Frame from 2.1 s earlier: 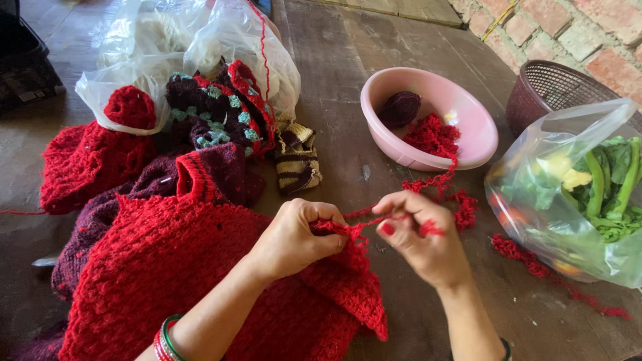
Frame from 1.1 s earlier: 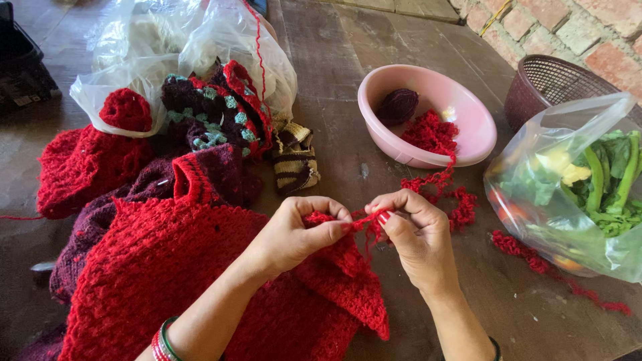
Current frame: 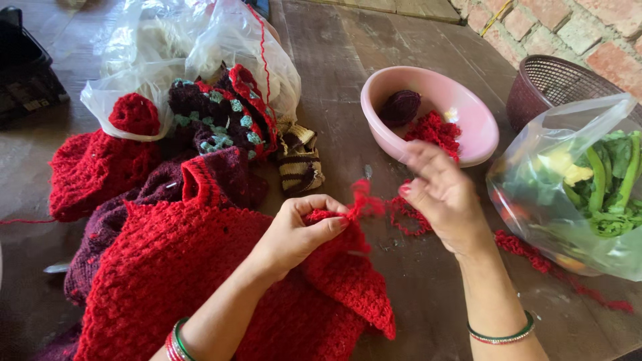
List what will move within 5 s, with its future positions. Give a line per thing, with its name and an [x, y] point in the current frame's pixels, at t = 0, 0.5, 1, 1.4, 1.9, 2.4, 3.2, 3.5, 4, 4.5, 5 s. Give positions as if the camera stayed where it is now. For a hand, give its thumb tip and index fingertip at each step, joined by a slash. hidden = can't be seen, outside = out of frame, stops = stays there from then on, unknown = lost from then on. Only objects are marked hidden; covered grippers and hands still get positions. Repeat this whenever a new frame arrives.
red knitted sweater piece: [211, 271] [212, 266] [213, 266] [212, 265] [212, 264] [213, 266] [212, 265] [216, 266] [219, 266] [227, 264] [225, 259]
left hand: [346, 223]/[347, 222] [349, 219]/[345, 215] [343, 211]/[344, 211] [331, 197]/[337, 204] [344, 207]/[349, 212] [344, 209]/[345, 212] [343, 219]/[350, 218] [331, 222]/[338, 207] [335, 219]/[340, 218] [345, 242]/[345, 238] [321, 219]/[321, 219]
right hand: [414, 187]/[414, 160] [359, 208]/[357, 206] [358, 212]/[351, 209] [367, 204]/[355, 198] [390, 192]/[384, 190] [357, 217]/[356, 210] [356, 214]/[343, 217] [364, 210]/[349, 212] [375, 210]/[366, 207] [367, 238]/[371, 231] [505, 159]/[490, 192]

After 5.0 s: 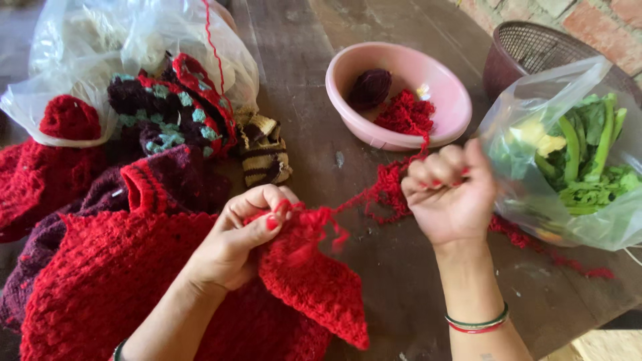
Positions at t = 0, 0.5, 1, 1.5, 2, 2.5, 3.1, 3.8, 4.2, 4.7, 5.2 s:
red knitted sweater piece: [169, 276] [171, 277] [162, 283] [162, 285] [162, 285] [166, 284] [159, 287] stops
left hand: [276, 220]/[277, 219] [300, 207]/[307, 203] [323, 239]/[316, 234] [323, 240]/[312, 238] [316, 233]/[305, 231] [310, 232]/[310, 225] [306, 225]/[307, 222] [309, 238]/[310, 223] [313, 240]/[308, 224] [325, 235]/[319, 230] [315, 229]/[316, 219]
right hand: [472, 134]/[460, 171] [308, 219]/[307, 222] [340, 194]/[337, 203] [338, 191]/[342, 182] [325, 229]/[324, 219] [325, 226]/[329, 221] [327, 232]/[327, 232] [319, 233]/[329, 232] [318, 224]/[328, 223] [332, 219]/[341, 215] [337, 216]/[334, 211]

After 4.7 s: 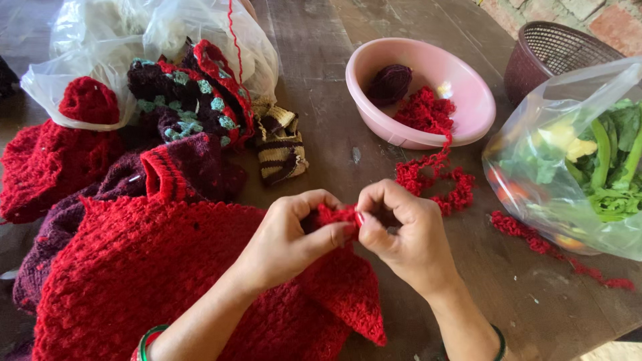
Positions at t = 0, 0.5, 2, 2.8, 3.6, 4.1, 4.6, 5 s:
left hand: [347, 231]/[341, 226] [340, 225]/[340, 216] [340, 213]/[336, 215] [341, 220]/[340, 222] [343, 217]/[338, 221] [327, 199]/[338, 202] [333, 203]/[339, 209] [336, 214]/[328, 210]
right hand: [359, 216]/[366, 213] [364, 213]/[359, 208] [357, 210]/[358, 198] [364, 204]/[367, 200] [349, 212]/[351, 208] [348, 214]/[349, 209] [342, 213]/[352, 208] [343, 209]/[358, 205]

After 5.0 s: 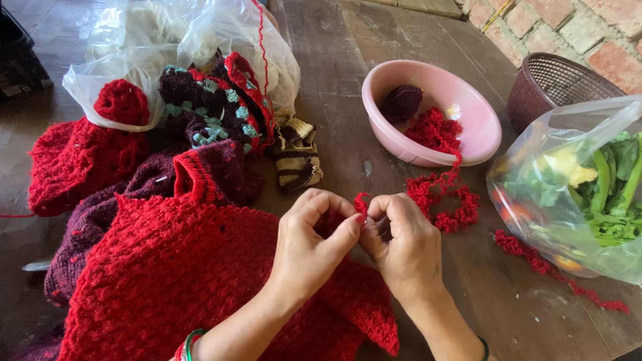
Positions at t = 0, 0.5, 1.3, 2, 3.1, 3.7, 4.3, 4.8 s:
left hand: [354, 222]/[347, 218] [351, 216]/[350, 219] [353, 213]/[356, 216] [364, 228]/[360, 226] [356, 214]/[353, 219] [352, 213]/[360, 221] [350, 211]/[344, 203] [355, 224]/[350, 211]
right hand: [361, 218]/[376, 214] [364, 221]/[374, 216] [367, 219]/[361, 220] [380, 209]/[373, 213] [366, 223]/[365, 216] [372, 223]/[365, 223] [376, 219]/[369, 217] [367, 223]/[368, 221]

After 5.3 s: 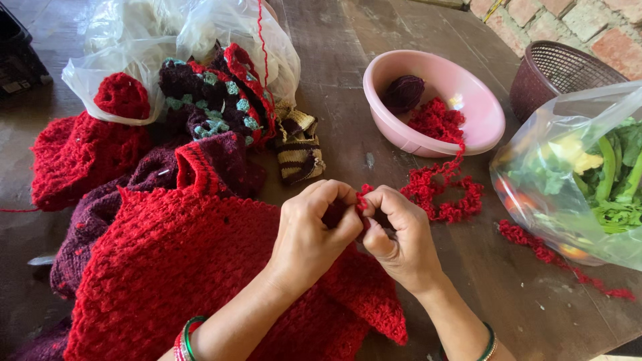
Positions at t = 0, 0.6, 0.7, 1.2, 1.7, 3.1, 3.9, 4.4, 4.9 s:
red knitted sweater piece: [212, 264] [213, 264] [213, 264] [217, 261] [219, 259] [224, 260] [223, 261] stops
left hand: [356, 210]/[349, 198] [356, 214]/[349, 206] [359, 215]/[351, 205] [358, 217]/[352, 206] [354, 200]/[355, 189] [343, 191]/[347, 195] [355, 218]/[354, 207] [346, 223]/[343, 211] [328, 194]/[330, 189]
right hand: [360, 224]/[368, 215] [369, 216]/[367, 211] [368, 214]/[366, 210] [365, 203]/[365, 203] [369, 203]/[367, 201] [376, 189]/[371, 186] [371, 203]/[378, 199] [367, 222]/[364, 220] [349, 257]/[347, 262]

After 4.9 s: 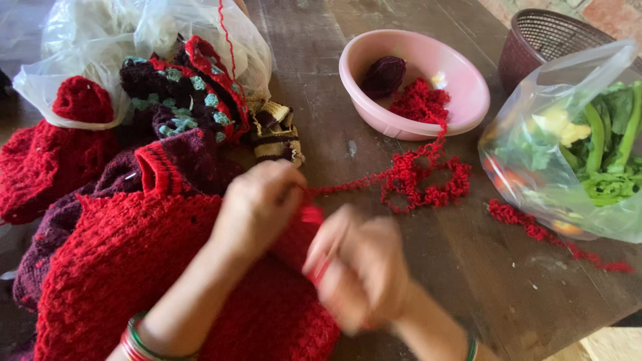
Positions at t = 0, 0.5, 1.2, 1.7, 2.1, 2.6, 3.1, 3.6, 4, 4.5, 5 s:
left hand: [302, 185]/[302, 180] [296, 171]/[315, 176] [274, 153]/[292, 161] [271, 152]/[290, 164] [329, 212]/[327, 199] [319, 211]/[320, 201] [328, 207]/[325, 202] [327, 217]/[333, 203] [328, 210]/[329, 206] [333, 209]/[330, 206] [327, 210]/[318, 212]
right hand: [316, 248]/[314, 253] [333, 202]/[335, 163] [349, 184]/[345, 189] [336, 203]/[329, 197] [332, 196]/[330, 198] [340, 190]/[335, 193] [338, 200]/[338, 194] [358, 192]/[352, 195] [356, 198]/[347, 185] [349, 190]/[341, 190] [346, 195]/[343, 194]

